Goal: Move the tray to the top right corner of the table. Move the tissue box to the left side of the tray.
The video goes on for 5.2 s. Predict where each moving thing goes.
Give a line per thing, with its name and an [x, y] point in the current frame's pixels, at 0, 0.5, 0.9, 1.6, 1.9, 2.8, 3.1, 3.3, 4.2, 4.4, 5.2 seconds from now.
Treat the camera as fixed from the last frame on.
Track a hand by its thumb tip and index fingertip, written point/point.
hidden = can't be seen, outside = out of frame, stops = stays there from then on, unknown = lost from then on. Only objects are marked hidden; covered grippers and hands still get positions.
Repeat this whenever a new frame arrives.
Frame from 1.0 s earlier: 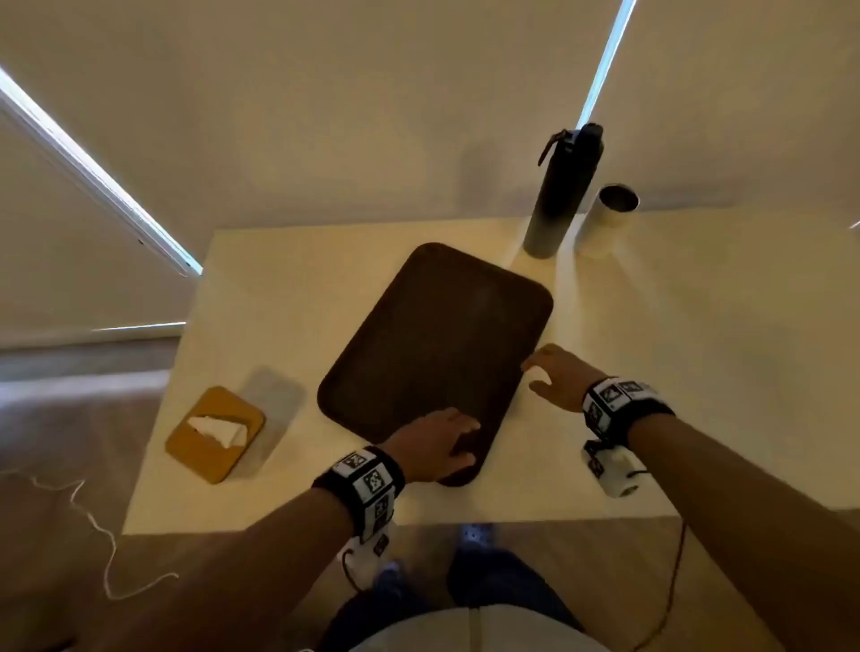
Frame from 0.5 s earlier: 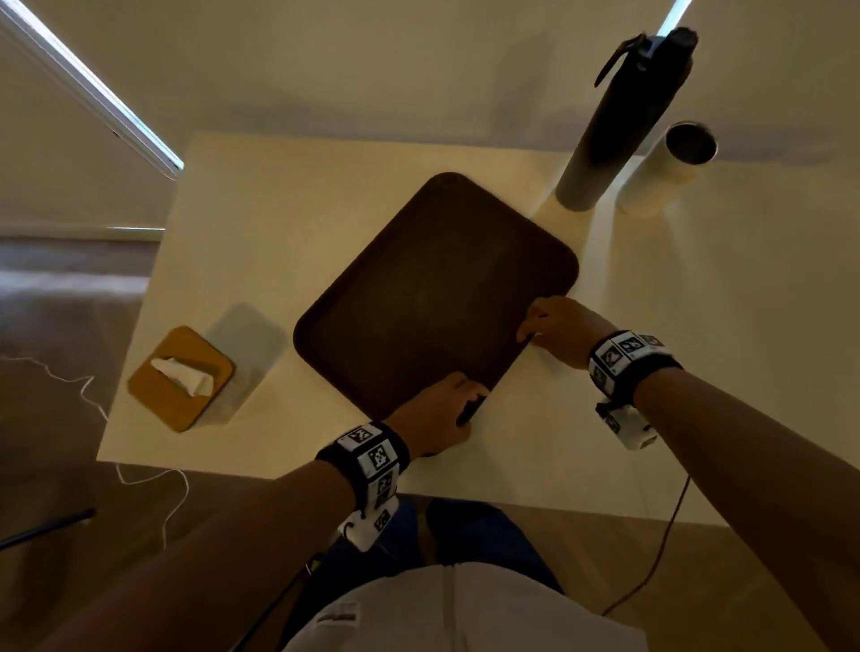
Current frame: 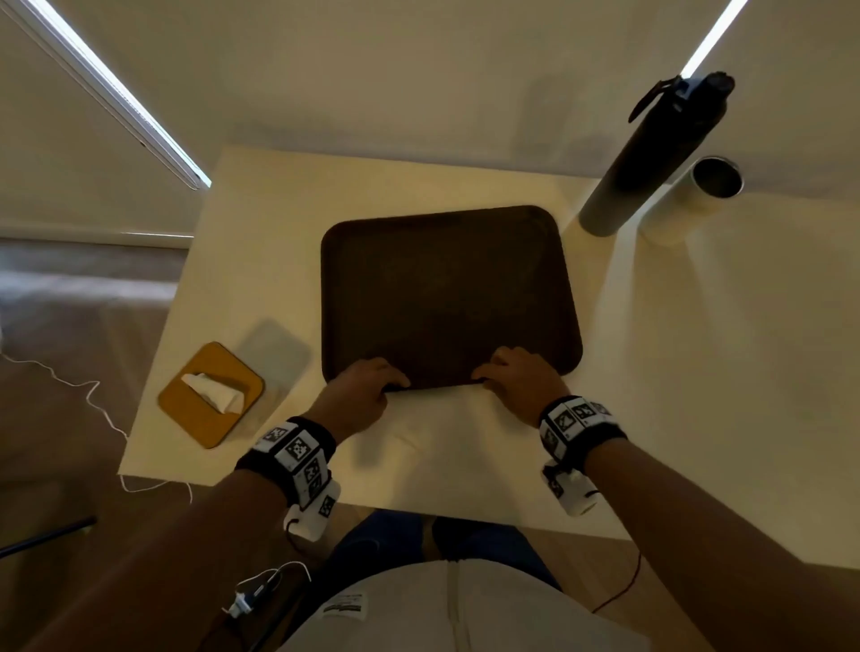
dark brown rectangular tray: [447, 296] [438, 279] [439, 272] [435, 254] stops
tissue box with square wooden lid: [211, 394] [211, 394] [211, 394] [211, 394] [211, 394] [201, 394] [201, 345] [214, 266] [257, 184] [258, 186] [254, 176]
left hand: [376, 395]/[406, 383] [349, 360]/[315, 303] [342, 344]/[309, 308] [338, 326]/[307, 288] [266, 320]/[241, 286] [179, 431]/[196, 362] [173, 382]/[195, 317] [187, 302]/[200, 244] [224, 212]/[229, 163] [223, 213]/[234, 163] [230, 213]/[224, 163]
right hand: [489, 385]/[478, 374] [512, 371]/[554, 329] [512, 364]/[558, 329] [506, 351]/[552, 310] [457, 372]/[481, 294] [226, 437]/[239, 353] [222, 391]/[239, 311] [232, 312]/[251, 239] [258, 217]/[289, 164] [253, 229]/[308, 177] [248, 210]/[286, 162]

